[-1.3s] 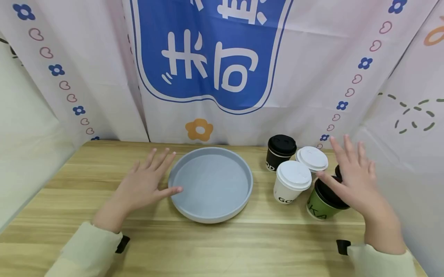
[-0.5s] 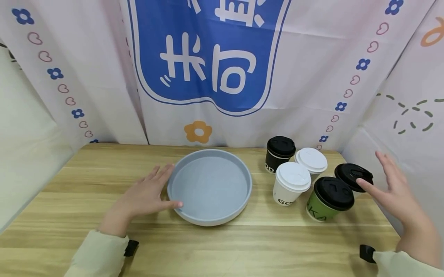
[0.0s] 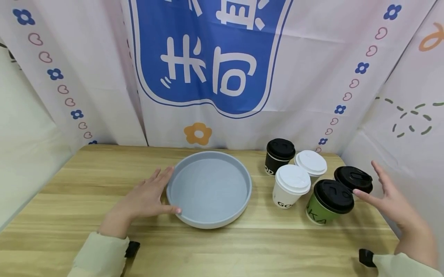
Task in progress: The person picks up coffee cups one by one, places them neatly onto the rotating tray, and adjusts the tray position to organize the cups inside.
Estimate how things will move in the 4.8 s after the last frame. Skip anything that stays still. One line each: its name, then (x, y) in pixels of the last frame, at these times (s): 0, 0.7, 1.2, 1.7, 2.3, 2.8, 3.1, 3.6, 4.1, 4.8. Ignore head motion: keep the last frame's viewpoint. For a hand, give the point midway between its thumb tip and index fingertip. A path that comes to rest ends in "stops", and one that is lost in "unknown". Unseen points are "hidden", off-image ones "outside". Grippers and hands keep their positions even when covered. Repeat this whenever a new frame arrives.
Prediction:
white cup with black lid: (350, 183) (350, 183) (350, 185) (351, 184) (365, 179) (377, 169) (379, 158) (358, 153) (323, 150) (282, 155)
right hand: (357, 174) (350, 177) (347, 177) (346, 178) (362, 172) (378, 162) (380, 152) (360, 148) (328, 145) (284, 149)

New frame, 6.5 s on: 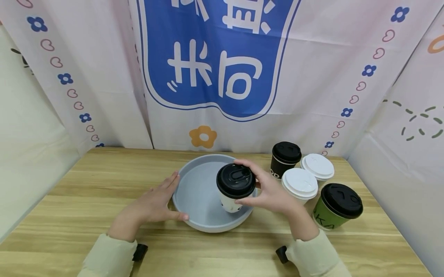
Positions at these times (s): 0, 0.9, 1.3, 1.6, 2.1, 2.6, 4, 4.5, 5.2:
white cup with black lid: (235, 186) (219, 196) (216, 197) stops
right hand: (229, 180) (212, 190) (208, 192) (207, 192) (206, 193) (206, 194) (240, 179) (267, 171) (309, 165)

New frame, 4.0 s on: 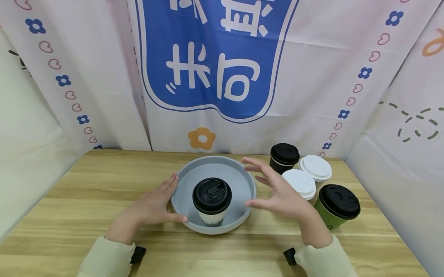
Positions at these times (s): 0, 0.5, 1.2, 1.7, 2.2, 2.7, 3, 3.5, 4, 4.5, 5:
right hand: (238, 180) (265, 172) (307, 166) (334, 166) (344, 175) (338, 186) (335, 190) (333, 195) stops

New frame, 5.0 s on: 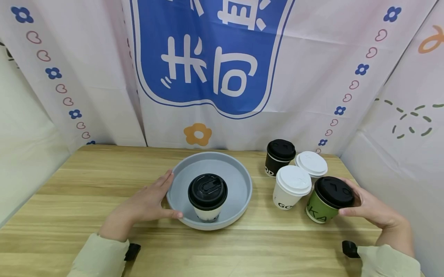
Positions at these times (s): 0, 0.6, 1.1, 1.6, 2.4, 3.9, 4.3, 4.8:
white cup with black lid: (207, 197) (207, 197) (207, 197) (207, 197) (207, 197) (196, 195) (192, 194) (190, 193)
green cup with black lid: (330, 199) (334, 198) (334, 197) (336, 196) stops
left hand: (173, 192) (172, 192) (172, 192) (175, 197) (181, 206) (174, 200) (172, 196) (170, 192)

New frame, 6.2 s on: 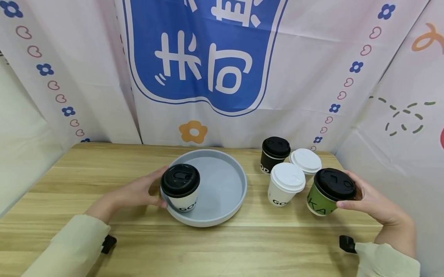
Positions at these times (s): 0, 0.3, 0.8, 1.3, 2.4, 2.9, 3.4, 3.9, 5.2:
green cup with black lid: (331, 192) (332, 192) (332, 192) (330, 192) (303, 197) (282, 194) (253, 189) (233, 186) (217, 193)
right hand: (328, 187) (329, 186) (330, 187) (327, 188) (301, 192) (279, 188) (250, 184) (229, 182) (211, 188)

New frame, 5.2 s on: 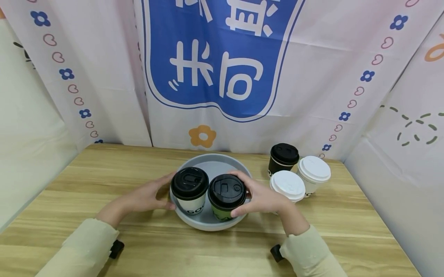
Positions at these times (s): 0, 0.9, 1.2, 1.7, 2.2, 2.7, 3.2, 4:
right hand: (221, 191) (219, 193) (221, 190) (235, 180) (268, 171) (287, 172) (285, 176) (281, 184)

